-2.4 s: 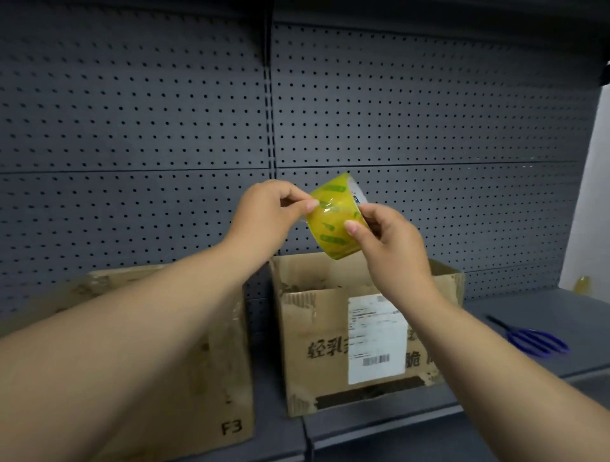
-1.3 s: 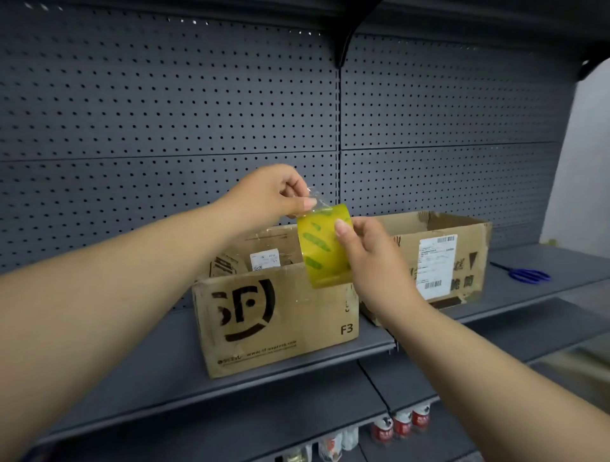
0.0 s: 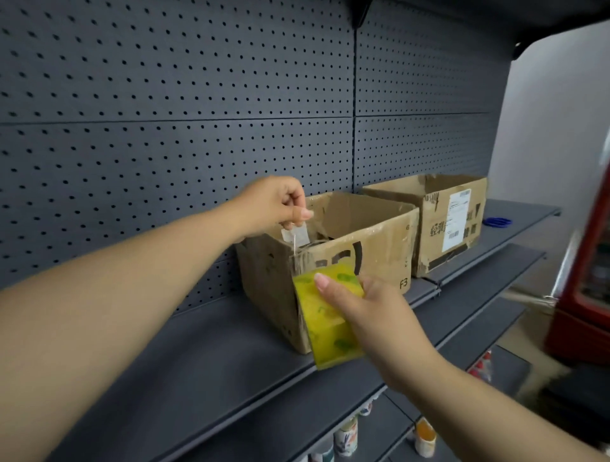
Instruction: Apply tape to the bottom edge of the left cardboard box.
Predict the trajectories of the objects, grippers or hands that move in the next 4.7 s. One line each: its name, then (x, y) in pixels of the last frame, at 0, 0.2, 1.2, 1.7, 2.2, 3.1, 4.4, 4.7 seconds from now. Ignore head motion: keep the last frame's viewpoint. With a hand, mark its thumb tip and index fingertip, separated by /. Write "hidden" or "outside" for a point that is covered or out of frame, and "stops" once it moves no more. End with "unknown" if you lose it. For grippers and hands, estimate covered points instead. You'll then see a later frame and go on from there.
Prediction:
yellow tape roll: (330, 315) (312, 320) (307, 321) (297, 319) (309, 365) (313, 355) (319, 365) (316, 354)
left hand: (311, 214)/(301, 212) (303, 227)/(294, 225) (298, 245)/(300, 257) (309, 259)/(300, 259) (307, 255)/(303, 256) (294, 268)/(323, 262) (295, 266)/(322, 256) (302, 273)/(324, 256)
right hand: (312, 275)/(319, 296) (286, 273)/(304, 299) (289, 277)/(305, 299) (281, 304)/(281, 304) (297, 330)/(300, 350) (295, 306)/(308, 326) (307, 312)/(321, 335) (302, 302)/(319, 312)

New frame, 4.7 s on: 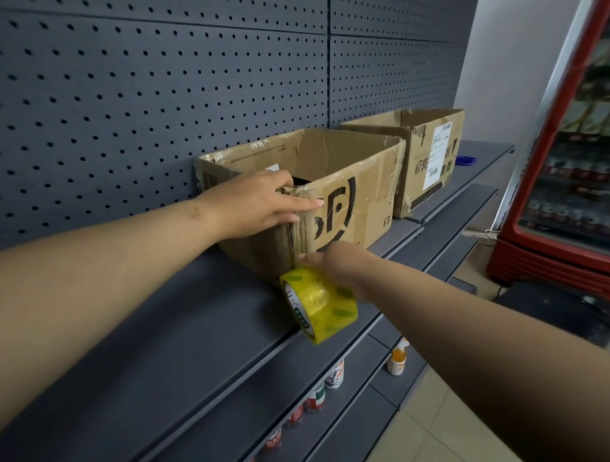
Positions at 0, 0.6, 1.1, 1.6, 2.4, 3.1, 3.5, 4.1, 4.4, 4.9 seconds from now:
yellow tape roll: (318, 303) (322, 302) (313, 297) (313, 291) (313, 290) (312, 290) (312, 289) (311, 291) (311, 290) (314, 301)
left hand: (299, 216)/(321, 196) (297, 243)/(314, 199) (298, 245)/(315, 202) (305, 181)/(290, 194) (296, 188)/(282, 149) (289, 186)/(293, 178) (292, 184)/(297, 181) (302, 219)/(285, 191) (298, 246)/(289, 182) (308, 226)/(289, 187)
right hand: (299, 250)/(316, 260) (308, 287)/(306, 283) (286, 264)/(310, 285) (277, 250)/(302, 258) (276, 252)/(300, 263) (276, 248)/(304, 261) (275, 248)/(301, 258) (274, 249)/(300, 261) (279, 250)/(301, 266) (301, 263)/(310, 289)

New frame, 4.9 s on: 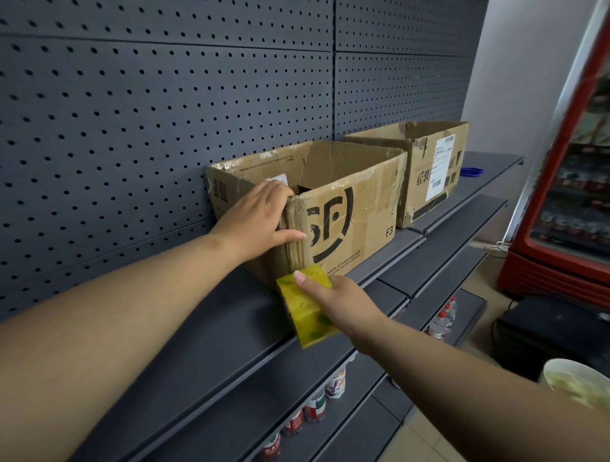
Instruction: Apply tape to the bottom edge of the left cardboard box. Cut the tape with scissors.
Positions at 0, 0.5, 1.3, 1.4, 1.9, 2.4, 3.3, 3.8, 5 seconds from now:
yellow tape roll: (309, 307) (318, 310) (321, 303) (321, 303) (321, 303) (321, 303) (321, 303) (321, 303) (316, 316)
blue-handled scissors: (471, 171) (471, 171) (471, 171) (471, 171) (471, 171) (463, 167) (493, 88) (457, 134) (368, 256)
left hand: (306, 235)/(289, 197) (314, 187)/(297, 200) (465, 132)/(436, 127) (483, 129)/(456, 119) (504, 121)/(484, 112) (490, 131)/(474, 120) (487, 98)/(463, 90) (396, 143)/(358, 139) (294, 284)/(301, 289)
right hand: (297, 270)/(306, 295) (316, 265)/(323, 282) (468, 168)/(472, 164) (488, 163)/(492, 158) (503, 156)/(502, 159) (472, 171)/(469, 169) (494, 93)/(497, 89) (464, 135)/(454, 147) (359, 263)/(360, 276)

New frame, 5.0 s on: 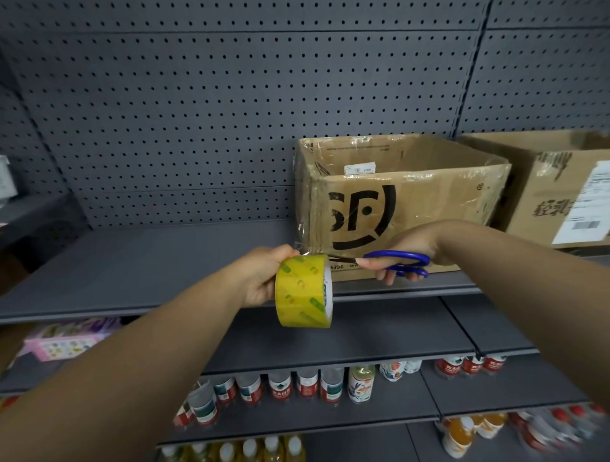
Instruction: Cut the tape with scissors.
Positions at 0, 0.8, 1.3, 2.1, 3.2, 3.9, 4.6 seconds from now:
yellow tape roll: (304, 291) (305, 293) (298, 297) (300, 300) outside outside outside
blue-handled scissors: (381, 262) (367, 255) (358, 255) (356, 258) outside outside outside
left hand: (301, 256)/(304, 263) (303, 257)/(311, 265) (300, 258)/(306, 265) (308, 261)/(312, 269) outside outside outside
right hand: (352, 259)/(374, 281) (335, 253)/(367, 279) (327, 253)/(365, 279) (318, 257)/(363, 275) outside outside outside

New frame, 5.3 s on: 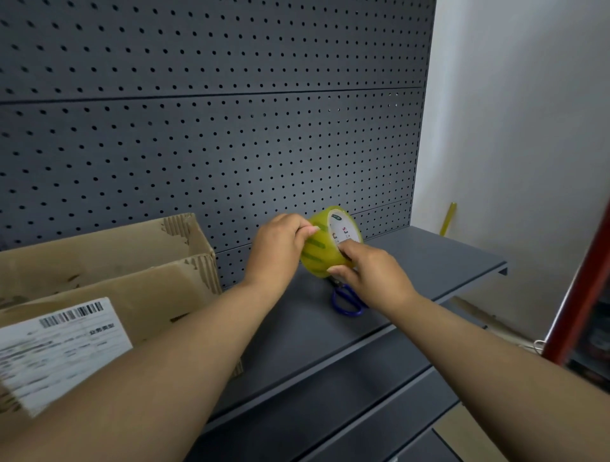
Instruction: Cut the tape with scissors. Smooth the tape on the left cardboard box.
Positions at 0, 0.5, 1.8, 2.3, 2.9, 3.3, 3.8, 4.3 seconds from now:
yellow tape roll: (330, 242) (322, 241) (134, 410) hidden hidden hidden hidden hidden
left hand: (311, 223)/(307, 229) (297, 217)/(294, 219) outside unknown
right hand: (327, 264)/(338, 257) (320, 252)/(328, 248) outside unknown

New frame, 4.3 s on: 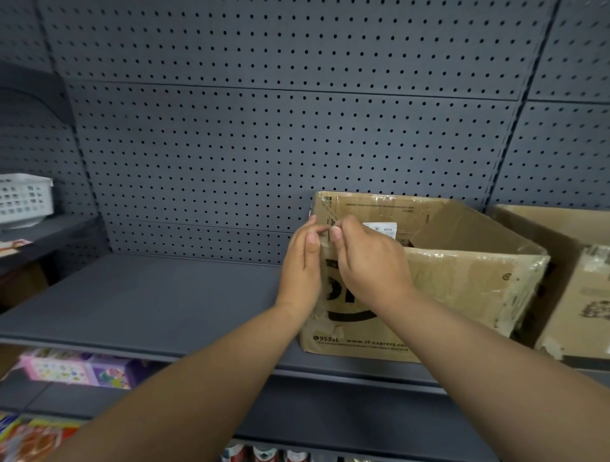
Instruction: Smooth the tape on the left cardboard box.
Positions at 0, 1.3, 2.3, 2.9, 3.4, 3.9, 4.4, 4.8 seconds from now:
open cardboard box with SF logo: (424, 278) (424, 278) (424, 278) (424, 278) (401, 281) (400, 281) (403, 322) (371, 332)
left hand: (316, 231)/(335, 227) (314, 241)/(309, 219) (329, 304)/(296, 267) (330, 304)/(296, 263) (471, 251)/(454, 250) (523, 264)/(492, 263) (434, 275)/(407, 296) (343, 337)/(358, 324)
right hand: (332, 226)/(340, 237) (334, 228)/(342, 243) (329, 234)/(339, 246) (322, 248)/(327, 235) (511, 265)/(502, 254) (531, 237)/(506, 236) (488, 297)/(478, 285) (425, 270)/(415, 282)

